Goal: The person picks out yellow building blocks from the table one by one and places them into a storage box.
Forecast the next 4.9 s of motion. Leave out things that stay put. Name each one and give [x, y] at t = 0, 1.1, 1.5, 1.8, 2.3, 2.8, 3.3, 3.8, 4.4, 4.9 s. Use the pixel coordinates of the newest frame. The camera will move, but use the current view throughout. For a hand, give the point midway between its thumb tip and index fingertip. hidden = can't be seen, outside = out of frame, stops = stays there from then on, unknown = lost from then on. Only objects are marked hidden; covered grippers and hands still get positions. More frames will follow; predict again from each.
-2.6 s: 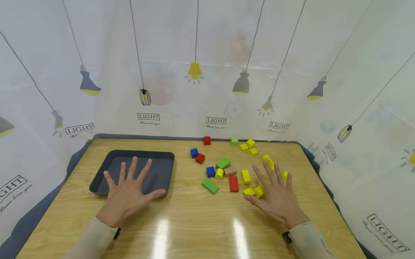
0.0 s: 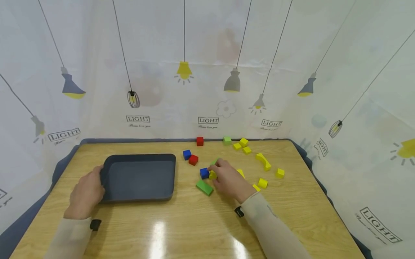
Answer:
yellow cylinder block: [213, 175] [214, 175] [213, 174] [210, 170] [185, 172] [163, 182] [167, 186] stops
right hand: [211, 173] [212, 173] [211, 172] [207, 168] [185, 170] [165, 180] [167, 179] [180, 173] [216, 158] [236, 148]

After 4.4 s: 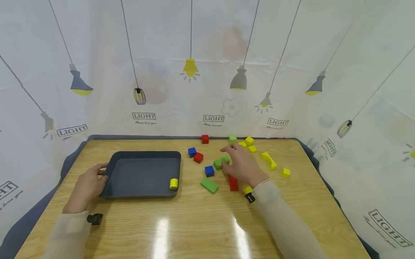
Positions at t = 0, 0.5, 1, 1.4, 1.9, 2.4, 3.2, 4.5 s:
small yellow square block: [252, 149] [252, 149] [248, 149] [249, 150] [248, 152] [242, 151] [214, 156] [159, 184]
right hand: [221, 157] [242, 146] [245, 151] [246, 152] [246, 152] [239, 150] [212, 156] [160, 180]

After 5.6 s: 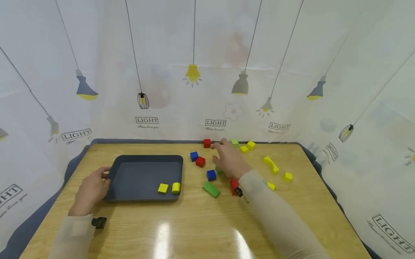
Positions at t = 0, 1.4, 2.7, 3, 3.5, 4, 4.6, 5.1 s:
yellow wedge block: [244, 149] [243, 151] [238, 153] [232, 151] [217, 151] [199, 155] [178, 164] [167, 171]
right hand: [211, 152] [241, 153] [236, 152] [231, 151] [217, 151] [200, 155] [180, 163] [169, 169]

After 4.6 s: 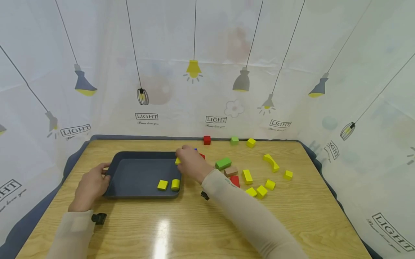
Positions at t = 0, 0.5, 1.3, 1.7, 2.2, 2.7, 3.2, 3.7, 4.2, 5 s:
yellow wedge block: [178, 161] [167, 168] [139, 186] [142, 191] stops
right hand: [180, 160] [169, 166] [144, 182] [146, 179] [162, 168] [187, 156] [207, 150] [219, 147] [228, 144] [241, 143]

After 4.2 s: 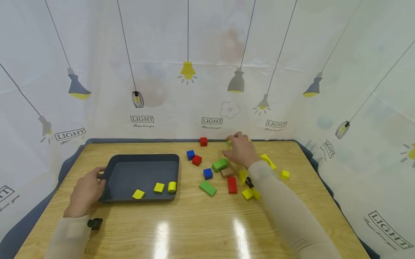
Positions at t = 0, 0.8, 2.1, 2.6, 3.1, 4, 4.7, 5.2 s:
yellow cube block: [247, 143] [247, 143] [246, 145] [245, 148] [246, 148] [244, 149] [238, 147] [231, 152]
right hand: [224, 145] [238, 143] [241, 145] [242, 147] [242, 149] [240, 147] [234, 146] [227, 151]

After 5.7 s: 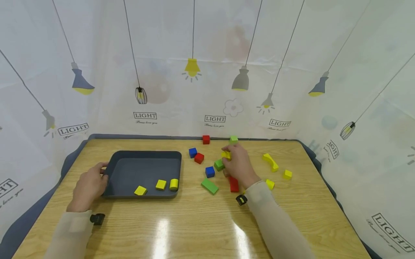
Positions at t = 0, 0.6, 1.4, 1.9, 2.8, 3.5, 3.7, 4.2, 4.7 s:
yellow cube block: [226, 155] [213, 157] [199, 160] [190, 163] [178, 166] [170, 170] [170, 171] [166, 174] [167, 173]
right hand: [222, 153] [210, 155] [196, 159] [188, 162] [176, 166] [171, 169] [171, 171] [171, 171] [176, 168]

